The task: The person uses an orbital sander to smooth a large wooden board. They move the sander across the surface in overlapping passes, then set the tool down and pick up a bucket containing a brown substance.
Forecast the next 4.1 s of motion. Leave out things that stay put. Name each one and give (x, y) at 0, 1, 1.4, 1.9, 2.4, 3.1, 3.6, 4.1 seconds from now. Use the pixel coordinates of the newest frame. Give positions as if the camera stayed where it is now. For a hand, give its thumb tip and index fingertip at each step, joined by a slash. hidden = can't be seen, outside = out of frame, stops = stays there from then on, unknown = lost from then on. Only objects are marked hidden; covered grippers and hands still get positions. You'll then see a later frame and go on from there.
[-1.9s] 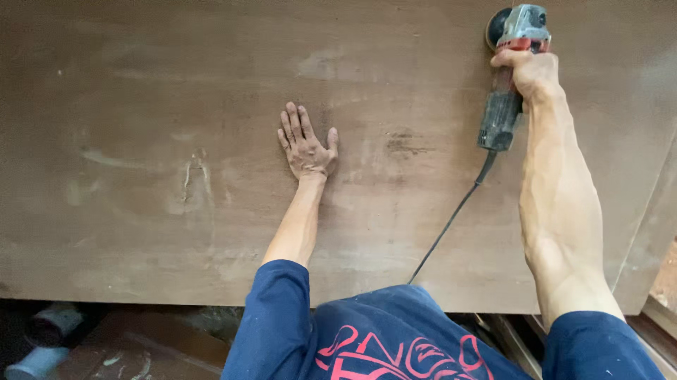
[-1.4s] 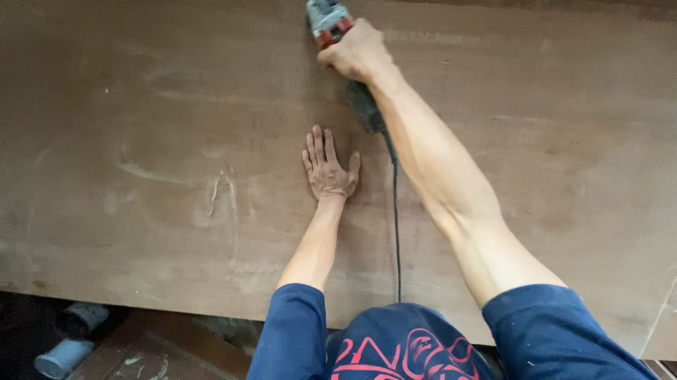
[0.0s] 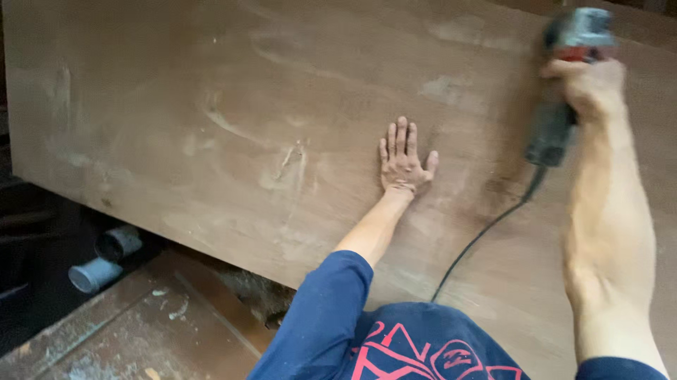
corded grey and red power sander: (568, 82) (624, 138) (466, 114) (390, 106) (392, 66) (379, 63) (436, 51) (451, 38)
left hand: (434, 154)/(410, 122) (431, 152)/(410, 122) (429, 148)/(407, 120) (359, 131)/(334, 101) (358, 121)/(328, 90) stops
right hand: (549, 75)/(569, 60) (604, 122)/(615, 121) (445, 115)/(464, 100) (371, 105)/(385, 93) (371, 64)/(383, 52) (358, 65)/(370, 48) (415, 47)/(431, 41) (430, 27)/(453, 21)

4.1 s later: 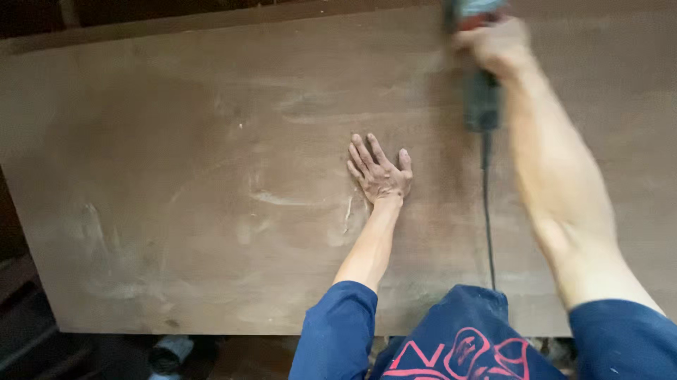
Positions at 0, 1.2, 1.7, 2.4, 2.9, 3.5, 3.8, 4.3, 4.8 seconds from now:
corded grey and red power sander: (479, 44) (597, 109) (508, 271) (488, 370) (595, 379) outside (629, 370) (514, 345) (476, 365)
left hand: (402, 154)/(367, 135) (397, 150)/(362, 131) (410, 238)/(395, 211) (409, 303)/(393, 281) (405, 309)/(382, 287) (425, 320)/(394, 292) (425, 317)/(393, 289) (414, 311)/(393, 284) (462, 366)/(463, 351)
right hand: (457, 42)/(473, 28) (579, 99)/(588, 94) (492, 272)/(504, 254) (475, 373)/(494, 348) (590, 371)/(597, 358) outside/(546, 366) (626, 363)/(636, 356) (502, 349)/(524, 326) (458, 358)/(471, 344)

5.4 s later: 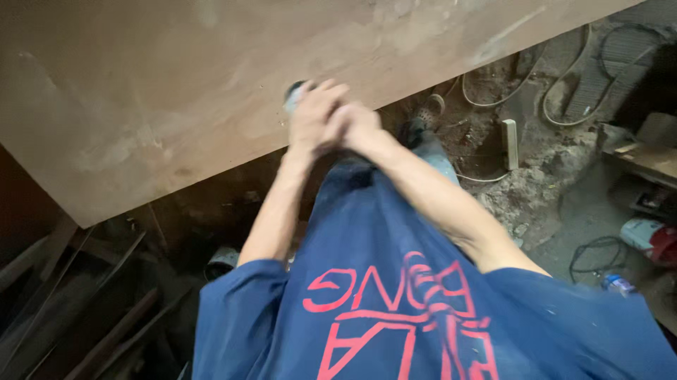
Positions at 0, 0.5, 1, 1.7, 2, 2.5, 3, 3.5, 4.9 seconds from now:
corded grey and red power sander: (328, 125) (359, 80) (543, 53) (316, 114) (310, 114) (458, 19) outside outside (525, 43)
left hand: (344, 111)/(343, 89) (370, 42)/(376, 37) (610, 12)/(601, 13) (305, 79)/(309, 69) (277, 91)/(268, 76) (339, 71)/(297, 40) (335, 29)/(286, 1) (337, 17)/outside (328, 20)/outside
right hand: (330, 133)/(333, 114) (357, 80)/(363, 78) (525, 52)/(546, 25) (298, 117)/(311, 89) (303, 120)/(318, 94) (436, 15)/(447, 1) (363, 7)/outside outside (504, 30)/(520, 20)

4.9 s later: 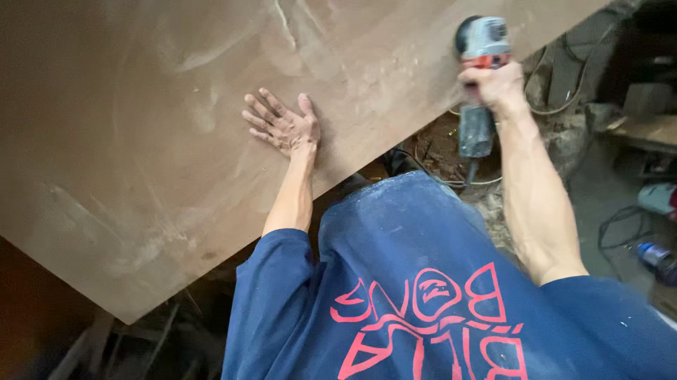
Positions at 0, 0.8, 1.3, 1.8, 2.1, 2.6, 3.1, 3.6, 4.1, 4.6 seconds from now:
corded grey and red power sander: (481, 82) (496, 45) outside (519, 54) (470, 92) (516, 55) (290, 180) (254, 215) (364, 136) (216, 238)
left hand: (305, 98)/(260, 90) (383, 120)/(354, 97) (416, 106)/(379, 77) (414, 105)/(378, 74) (402, 121)/(363, 95) (367, 129)/(330, 110) (253, 201)/(220, 196) (263, 217)/(246, 193) (390, 128)/(371, 101) (217, 231)/(199, 215)
right hand: (460, 77)/(471, 63) (479, 49)/(497, 28) outside (504, 64)/(513, 38) (464, 102)/(475, 70) (501, 59)/(501, 44) (278, 195)/(292, 162) (264, 204)/(262, 198) (368, 115)/(353, 107) (199, 235)/(198, 215)

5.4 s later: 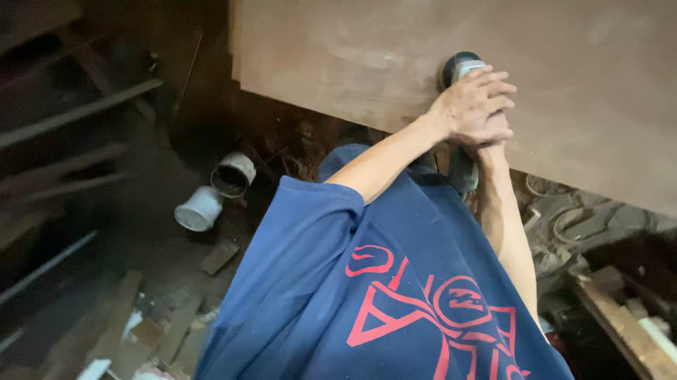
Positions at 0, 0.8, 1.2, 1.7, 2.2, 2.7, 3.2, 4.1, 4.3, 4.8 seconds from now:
corded grey and red power sander: (465, 116) (332, 75) (292, 37) outside (444, 93) (523, 131) (571, 48) outside outside outside
left hand: (505, 135)/(506, 104) (292, 86)/(256, 82) (280, 73)/(251, 66) (278, 76)/(253, 66) (277, 69)/(242, 47) (402, 69)/(395, 14) (474, 35)/outside outside outside outside
right hand: (454, 114)/(466, 86) (313, 88)/(330, 48) (272, 51)/(284, 11) outside (426, 82)/(456, 70) (518, 118)/(536, 119) (560, 35)/(584, 32) outside outside outside

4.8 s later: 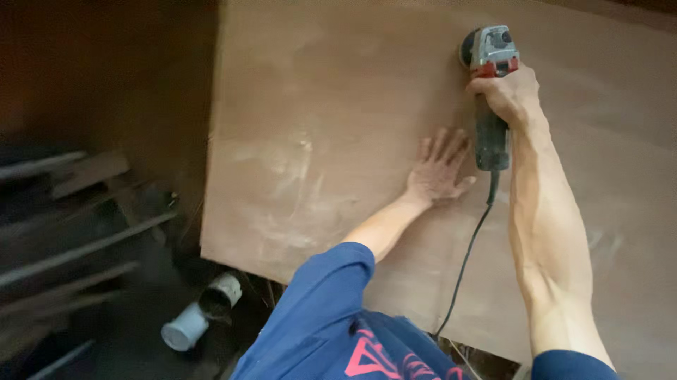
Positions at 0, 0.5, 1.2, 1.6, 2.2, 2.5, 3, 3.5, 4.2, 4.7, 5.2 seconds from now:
corded grey and red power sander: (493, 93) (390, 172) (368, 155) (407, 89) (288, 53) (350, 28) (483, 42) (440, 30) (357, 34) (533, 230) (385, 278)
left hand: (474, 180)/(467, 139) (315, 184)/(291, 164) (300, 167)/(283, 143) (307, 171)/(283, 143) (332, 141)/(306, 108) (331, 140)/(304, 105) (367, 114)/(343, 74) (370, 112)/(346, 74) (357, 112)/(337, 83) (343, 96)/(318, 68) (347, 179)/(351, 151)
right hand: (472, 90)/(483, 74) (372, 179)/(390, 158) (350, 160)/(371, 137) (376, 79)/(395, 67) (271, 54)/(291, 44) (330, 29)/(348, 17) (466, 34)/(485, 22) (420, 22)/(430, 7) (340, 28)/(365, 14) (525, 210)/(538, 212) (367, 277)/(393, 266)

